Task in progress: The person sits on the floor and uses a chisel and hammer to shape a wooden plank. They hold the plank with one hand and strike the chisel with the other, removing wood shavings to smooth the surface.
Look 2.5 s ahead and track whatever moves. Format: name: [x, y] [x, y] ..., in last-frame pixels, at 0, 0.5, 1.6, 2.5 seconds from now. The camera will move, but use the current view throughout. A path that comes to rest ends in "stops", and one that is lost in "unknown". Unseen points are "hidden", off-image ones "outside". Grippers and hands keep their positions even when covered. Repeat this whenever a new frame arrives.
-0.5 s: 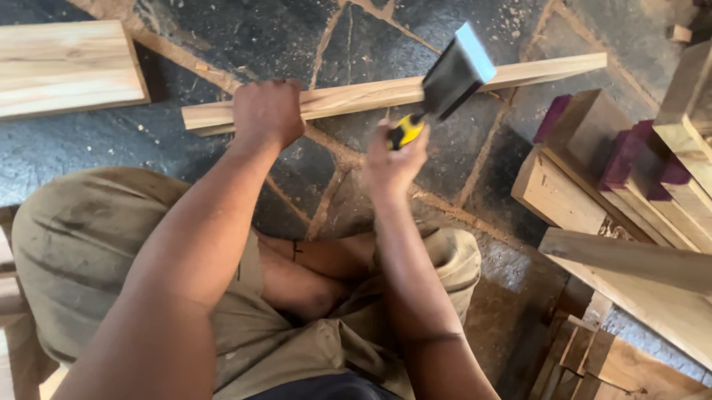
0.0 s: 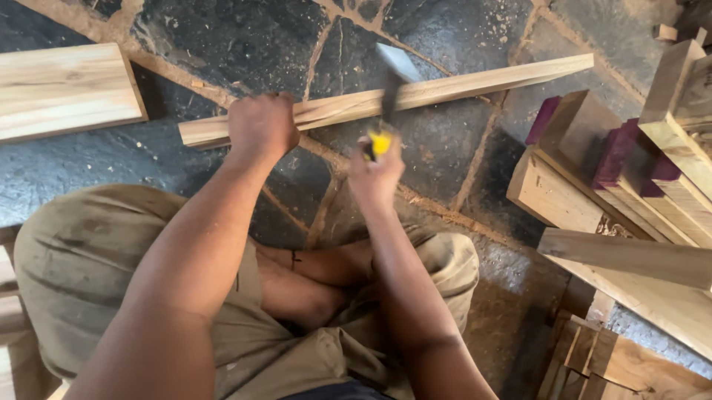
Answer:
hammer with yellow and black handle: [388, 102] [355, 100] [425, 112] [369, 104]

